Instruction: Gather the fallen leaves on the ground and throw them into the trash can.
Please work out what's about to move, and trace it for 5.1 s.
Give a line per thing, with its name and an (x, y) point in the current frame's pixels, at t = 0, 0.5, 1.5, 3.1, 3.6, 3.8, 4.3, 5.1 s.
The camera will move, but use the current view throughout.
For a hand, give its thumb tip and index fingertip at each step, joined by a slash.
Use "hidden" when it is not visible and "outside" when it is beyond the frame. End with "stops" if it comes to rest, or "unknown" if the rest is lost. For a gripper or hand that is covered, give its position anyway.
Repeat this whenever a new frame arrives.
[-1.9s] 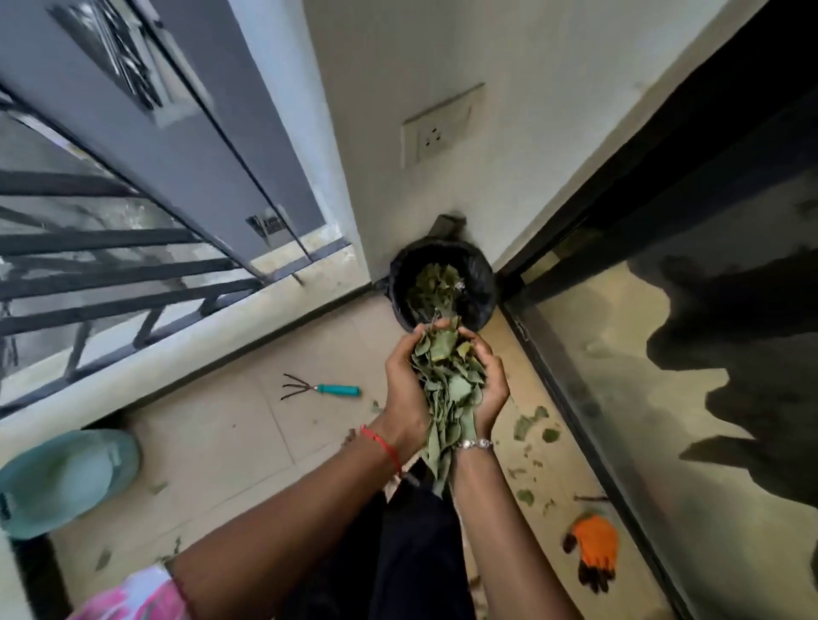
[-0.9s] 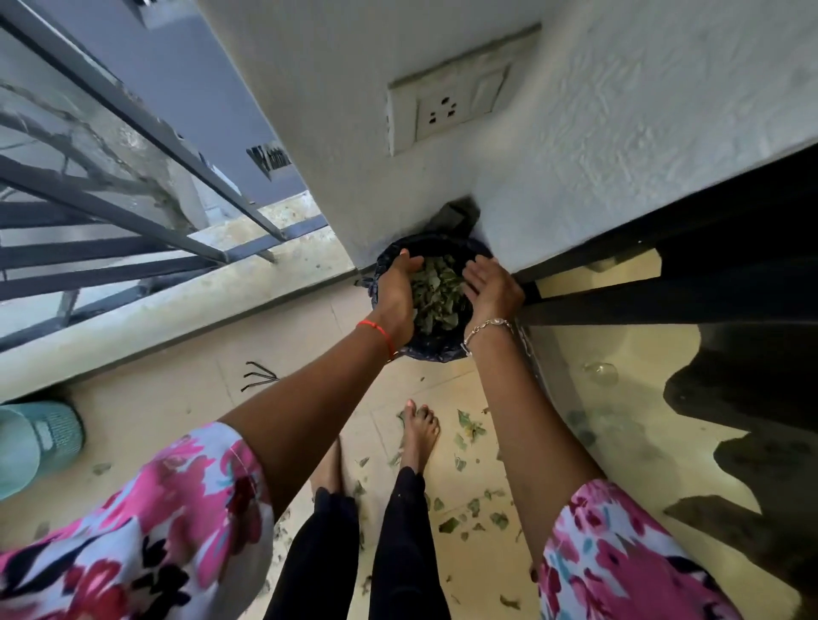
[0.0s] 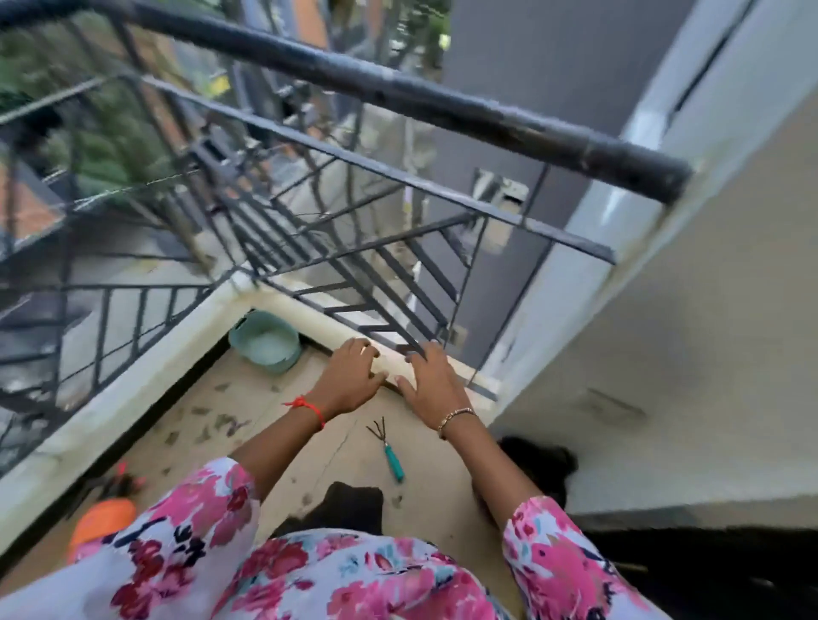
left hand: (392, 371)/(375, 360) (163, 543)/(103, 504) outside outside outside outside outside outside
right hand: (400, 372)/(410, 355) (172, 544)/(149, 484) outside outside outside outside outside outside

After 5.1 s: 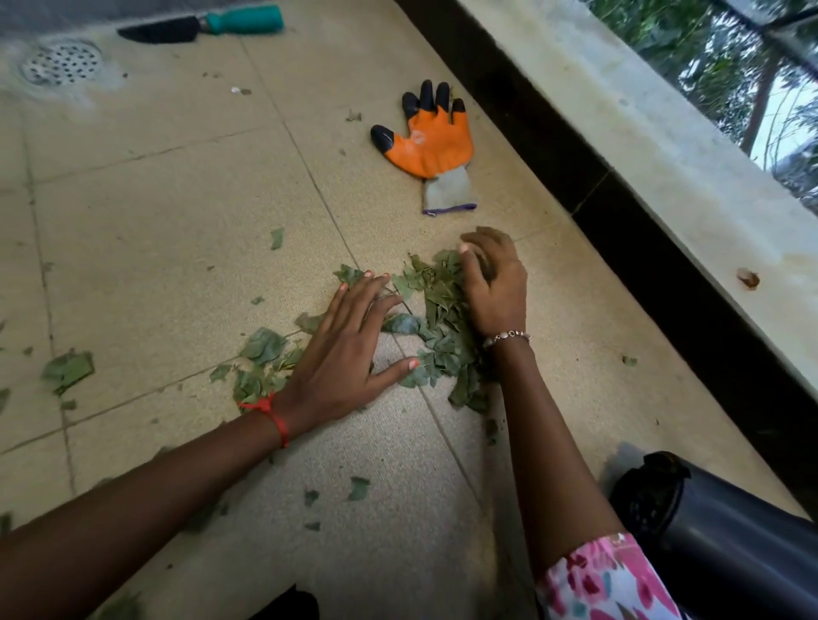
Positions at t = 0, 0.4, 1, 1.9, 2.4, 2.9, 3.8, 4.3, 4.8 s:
bunch of green leaves: (435, 326) (407, 345) (385, 371) (385, 371) (390, 365) (310, 386) (297, 398) (302, 399) (284, 385)
left hand: (419, 353)/(401, 293) (371, 291)/(347, 241) (256, 213)/(226, 176) (226, 198)/(180, 177) (258, 247)/(247, 208) (102, 298)/(94, 267) (66, 328)/(53, 293) (141, 309)/(120, 269) outside
right hand: (463, 245)/(462, 234) (411, 266)/(420, 238) (309, 121)/(341, 99) (231, 135)/(214, 115) (312, 212)/(304, 199) (187, 282)/(180, 254) (162, 317)/(157, 287) (162, 317)/(156, 282) (164, 311)/(150, 288)

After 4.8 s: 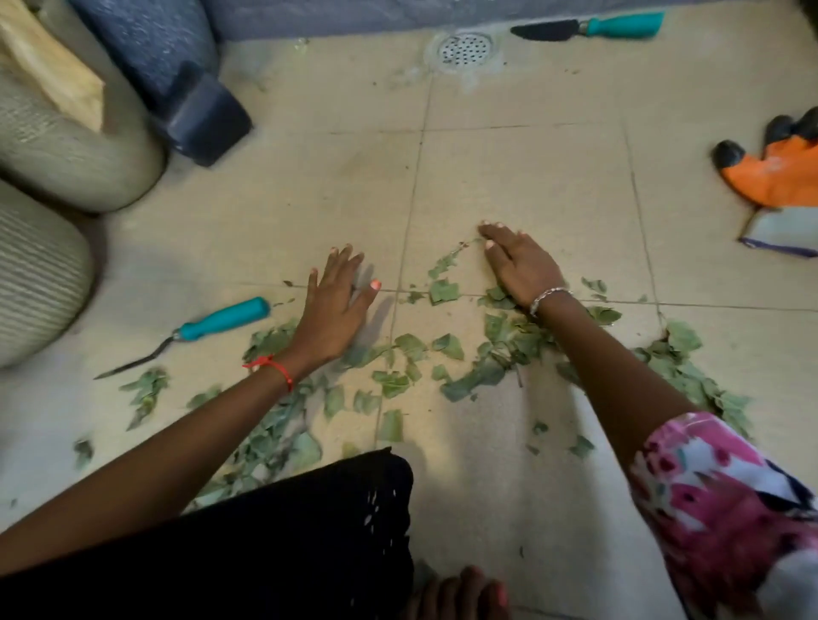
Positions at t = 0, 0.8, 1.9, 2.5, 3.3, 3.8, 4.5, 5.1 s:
bunch of green leaves: (505, 343) (471, 341) (511, 340) (520, 347) (493, 340) (492, 353) (482, 325) (477, 351)
left hand: (371, 280)/(361, 251) (443, 306)/(432, 278) (512, 308)/(496, 270) (514, 311)/(501, 272) (477, 264)/(453, 232) (462, 298)/(460, 271) (516, 302)/(533, 303) (532, 308)/(533, 287)
right hand: (490, 242)/(481, 223) (477, 264)/(465, 256) (595, 267)/(625, 247) (709, 417)/(765, 412) (544, 260)/(569, 241) (602, 306)/(587, 286) (529, 308)/(514, 297) (541, 315)/(550, 286)

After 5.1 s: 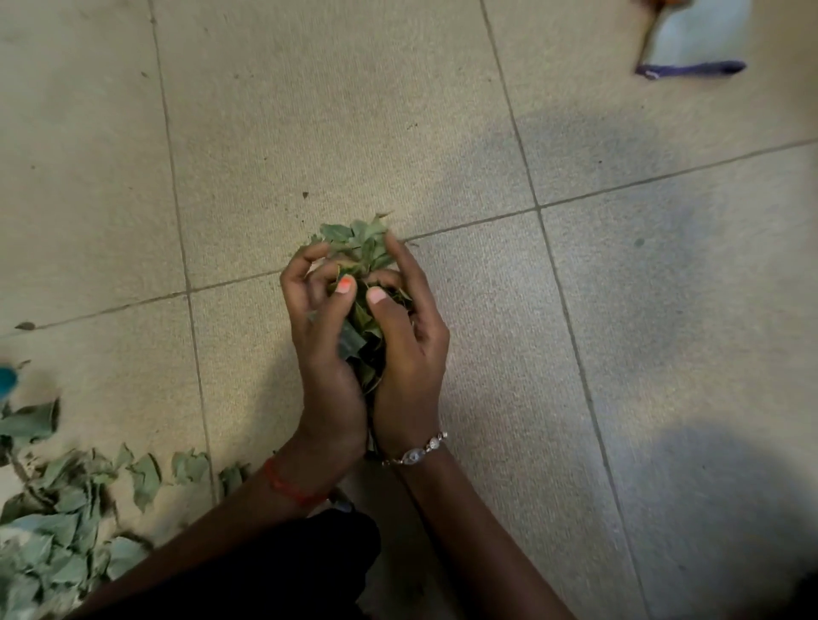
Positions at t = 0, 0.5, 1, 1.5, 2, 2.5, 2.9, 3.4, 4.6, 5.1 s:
bunch of green leaves: (362, 307) (345, 327) (341, 278) (349, 325) (541, 13) hidden hidden hidden hidden hidden
left hand: (351, 285)/(345, 249) (336, 303)/(360, 274) (315, 252)/(328, 205) (321, 289)/(352, 249) unknown
right hand: (368, 291)/(376, 235) (350, 305)/(338, 307) (336, 242)/(338, 210) (342, 278)/(323, 273) unknown

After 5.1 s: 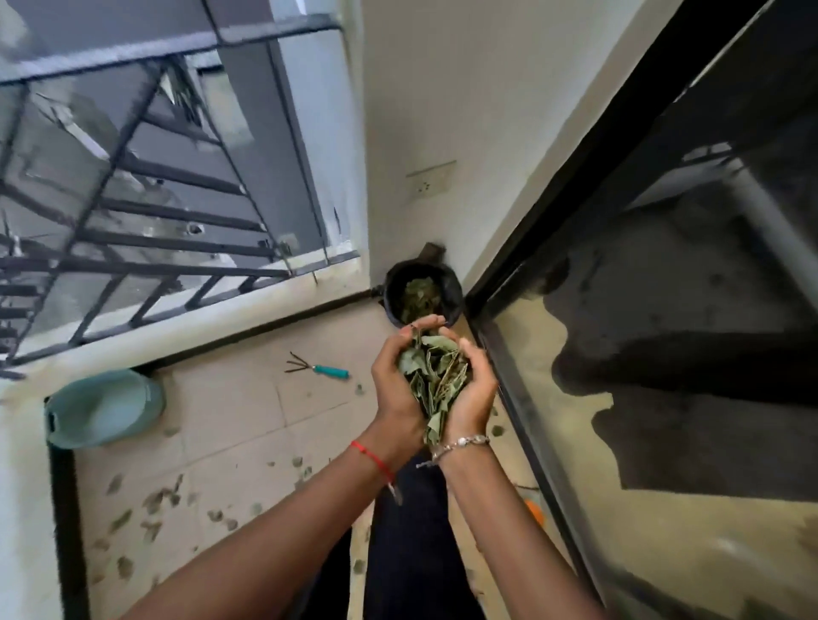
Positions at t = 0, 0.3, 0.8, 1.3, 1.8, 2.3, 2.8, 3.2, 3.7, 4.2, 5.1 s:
bunch of green leaves: (435, 377) (453, 279) (433, 286) hidden hidden hidden hidden hidden hidden hidden hidden
left hand: (419, 332)/(443, 320) (447, 252)/(455, 246) (424, 261)/(426, 268) (444, 245)/(434, 253) (293, 280)/(258, 251) outside outside outside outside outside unknown
right hand: (455, 343)/(437, 336) (458, 262)/(451, 259) (435, 259)/(430, 260) (437, 262)/(435, 260) (288, 293)/(261, 264) outside outside outside outside outside unknown

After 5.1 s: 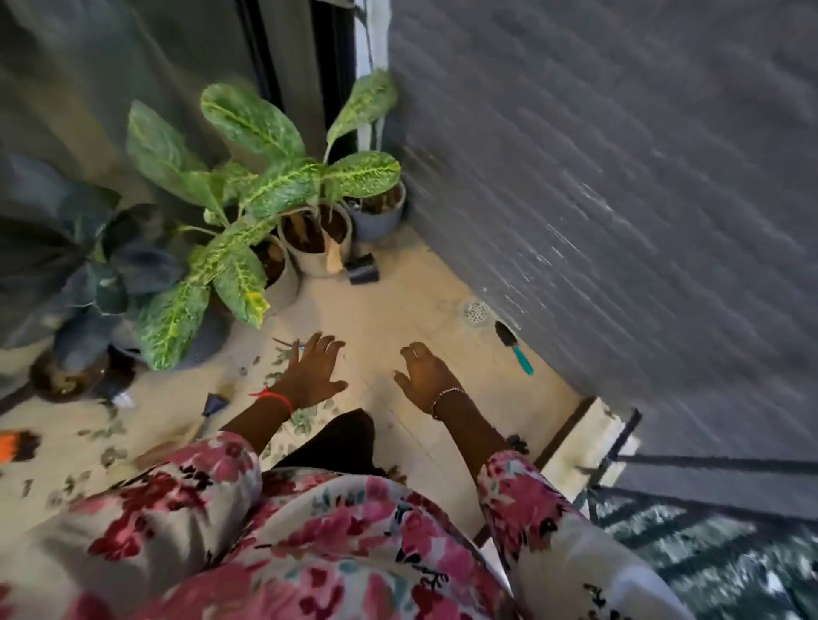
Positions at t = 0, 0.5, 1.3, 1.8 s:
left hand: (346, 381)/(341, 339) (323, 322)/(302, 298) (321, 353)/(300, 366) (336, 406)/(317, 423)
right hand: (396, 371)/(404, 348) (354, 294)/(354, 283) (312, 347)/(304, 341) (313, 385)/(311, 369)

